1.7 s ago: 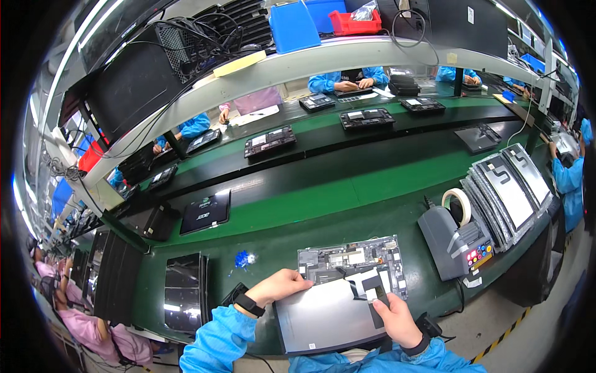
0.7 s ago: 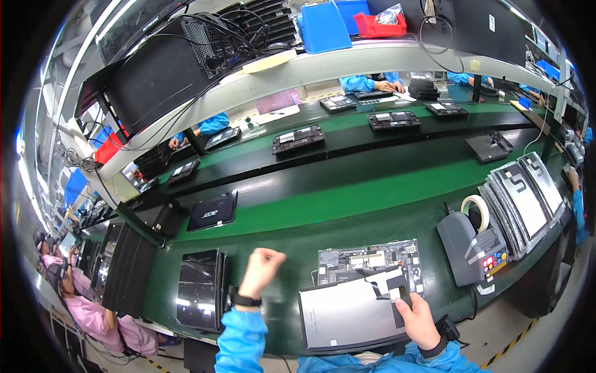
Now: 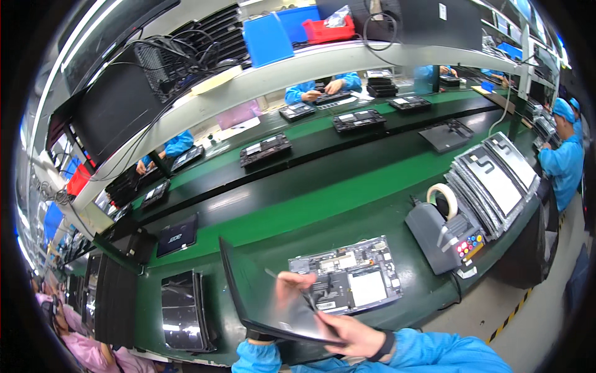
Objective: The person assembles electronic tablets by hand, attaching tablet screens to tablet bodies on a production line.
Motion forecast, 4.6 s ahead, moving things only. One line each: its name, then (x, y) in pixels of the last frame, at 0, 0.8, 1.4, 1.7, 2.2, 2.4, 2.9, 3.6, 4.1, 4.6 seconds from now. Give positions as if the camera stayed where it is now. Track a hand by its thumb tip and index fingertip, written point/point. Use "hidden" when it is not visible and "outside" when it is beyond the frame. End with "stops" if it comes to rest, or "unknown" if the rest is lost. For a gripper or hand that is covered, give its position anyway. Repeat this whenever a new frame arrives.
tablet screen panel: (275, 298) (347, 239) (348, 277) (344, 278) (343, 279) (344, 275) (346, 274) (349, 269) (320, 280) (319, 283)
left hand: (287, 289)/(294, 281) (317, 250)/(313, 266) (292, 274)/(283, 281) (301, 297)/(297, 305) (303, 299)/(294, 308) (301, 300)/(291, 305) (290, 277)/(285, 266) stops
right hand: (325, 314)/(317, 328) (408, 250)/(384, 261) (394, 266)/(389, 266) (387, 273)/(401, 263) (388, 267)/(401, 262) (390, 256)/(398, 252) (385, 255)/(393, 246) (491, 249)/(488, 254) (307, 261)/(310, 251) (306, 271)/(303, 261)

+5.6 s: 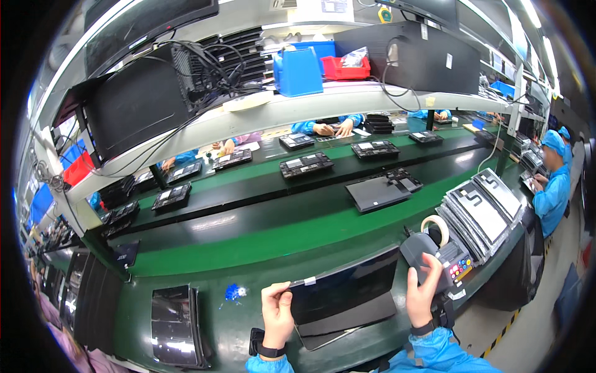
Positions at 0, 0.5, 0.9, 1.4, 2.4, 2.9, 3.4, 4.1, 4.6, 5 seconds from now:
tablet screen panel: (345, 289) (347, 306) hidden hidden hidden hidden hidden hidden hidden hidden
tablet body with black Acer back: hidden hidden (320, 314) (340, 323) (344, 328) (291, 295) (234, 239) (221, 236) stops
dark grey foam pad: (346, 320) (346, 320) (346, 320) (346, 320) (346, 320) (346, 320) (346, 320) (330, 301) (321, 299) (289, 306)
left hand: (290, 293)/(285, 286) (295, 320)/(290, 292) (292, 320)/(291, 319) (306, 325)/(309, 319) (311, 336)/(312, 327) (254, 299)/(263, 295) (237, 242)/(234, 237) (291, 323)/(261, 317) (297, 320)/(272, 310) (256, 336)/(265, 331)
right hand: (416, 270)/(425, 256) (377, 266)/(375, 259) (481, 270)/(477, 272) (431, 286)/(428, 286) (366, 289)/(370, 288) (407, 294)/(394, 296) (397, 307)/(393, 305) (368, 284)/(378, 268) (346, 296)/(355, 269) (374, 270)/(364, 271)

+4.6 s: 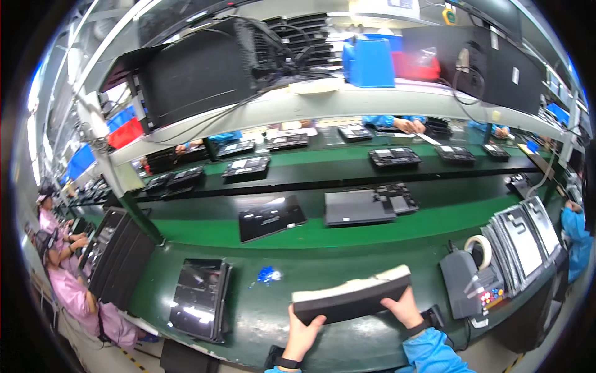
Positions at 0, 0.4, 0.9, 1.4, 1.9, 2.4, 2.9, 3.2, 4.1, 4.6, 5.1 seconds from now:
tablet screen panel: (358, 208) (358, 208) (358, 208) (358, 208) (358, 208) (313, 216) (297, 205) (309, 230) (333, 332) (343, 321) (373, 306)
tablet body with black Acer back: (397, 198) (397, 198) (397, 198) (397, 198) (397, 198) (351, 202) (343, 208) (365, 226) (357, 283) stops
dark grey foam pad: (352, 298) (337, 298) (154, 301) (330, 296) (311, 307) (296, 302) (292, 311) (326, 303) hidden hidden hidden
left hand: (324, 316)/(301, 301) (281, 325)/(290, 321) (154, 345)/(158, 332) (266, 323)/(275, 315) (253, 334)/(240, 325) (251, 336)/(239, 332) (261, 331)/(249, 324) (306, 320)/(288, 311) (286, 335)/(293, 332) (297, 308)/(293, 315) (304, 307)/(297, 317)
right hand: (378, 301)/(393, 274) (410, 279)/(401, 278) (403, 279)/(398, 281) (404, 281)/(397, 282) (394, 256)/(395, 253) (352, 204)/(365, 208) (352, 207)/(352, 212) (381, 224)/(376, 230) (375, 322)/(376, 320) (363, 325)/(360, 320) (367, 323)/(366, 320)

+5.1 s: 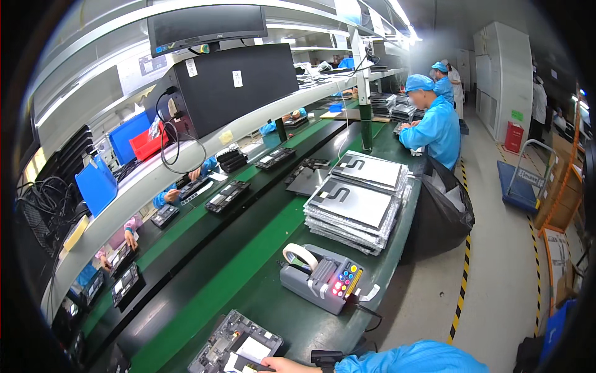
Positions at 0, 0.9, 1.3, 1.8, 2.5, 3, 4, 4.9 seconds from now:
tablet screen panel: (244, 364) outside outside outside outside outside (203, 359) (214, 372)
right hand: outside/(259, 372) (269, 370)/(269, 369) (270, 370)/(271, 367) (270, 370)/(271, 367) (273, 365)/(272, 362) outside (249, 317)/(250, 321) (252, 329)/(256, 320)

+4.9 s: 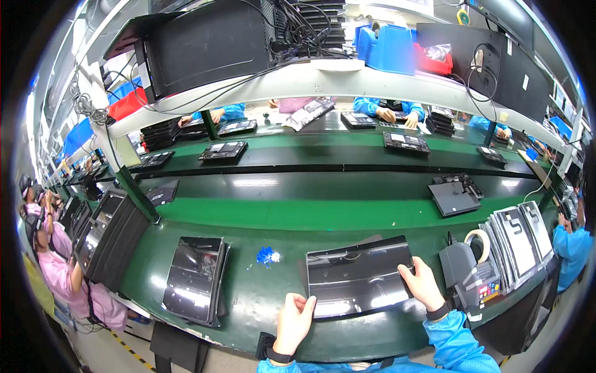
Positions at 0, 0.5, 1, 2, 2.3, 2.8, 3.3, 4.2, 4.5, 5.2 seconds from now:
tablet screen panel: (359, 278) (357, 278) (359, 278) (371, 252) (371, 252) (369, 259) (368, 259) (361, 273) (354, 268) (355, 268)
left hand: (312, 299)/(303, 301) (316, 297)/(304, 300) (314, 266)/(300, 261) (306, 288)/(297, 285) (315, 252)/(299, 228) (323, 244)/(316, 230) (307, 247)/(301, 234) (326, 252)/(321, 241) (329, 251)/(323, 240) (327, 243)/(323, 233)
right hand: (401, 267)/(407, 262) (399, 268)/(415, 259) (403, 261)/(417, 257) (419, 243)/(415, 250) (419, 251)/(417, 250) (413, 259)/(411, 261) (484, 310)/(485, 308) (344, 253)/(351, 244) (353, 257)/(354, 248) (346, 244)/(352, 240)

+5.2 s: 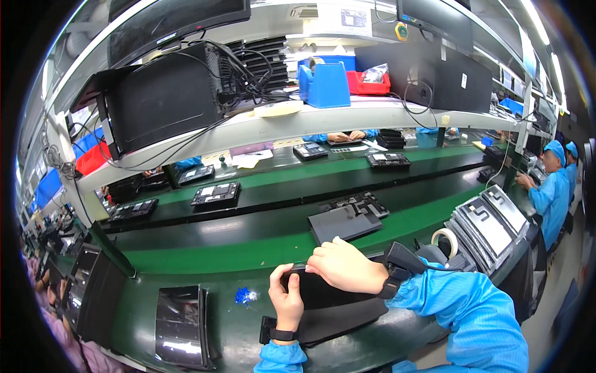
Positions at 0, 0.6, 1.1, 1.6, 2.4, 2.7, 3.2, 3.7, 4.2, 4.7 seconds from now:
tablet screen panel: (328, 291) (342, 278) (377, 314) hidden hidden hidden hidden hidden hidden hidden
tablet body with black Acer back: hidden hidden hidden (388, 326) (387, 319) (379, 315) (395, 187) (386, 218) (374, 215) (374, 215)
tablet screen panel: (344, 226) (344, 226) (344, 226) (344, 226) (344, 226) (344, 226) (344, 226) (344, 226) (257, 231) (246, 239)
tablet body with black Acer back: (362, 205) (362, 205) (362, 205) (362, 205) (362, 205) (362, 205) (362, 205) (362, 205) (278, 211) (270, 218)
left hand: (297, 274)/(290, 265) (289, 276)/(281, 266) (345, 318)/(344, 304) (342, 331)/(343, 324) (336, 330)/(337, 322) (333, 325)/(335, 318) (280, 368)/outside (264, 363)/(267, 369) (254, 365)/(259, 368) (252, 363)/(259, 366)
right hand: (314, 271)/(318, 267) (379, 271)/(379, 270) (401, 280)/(404, 274) (480, 290)/(475, 294) (402, 298)/(405, 298) (387, 322)/(378, 319) (403, 193)/(397, 195) (402, 211)/(404, 205) (309, 217)/(325, 220) (309, 216)/(310, 216)

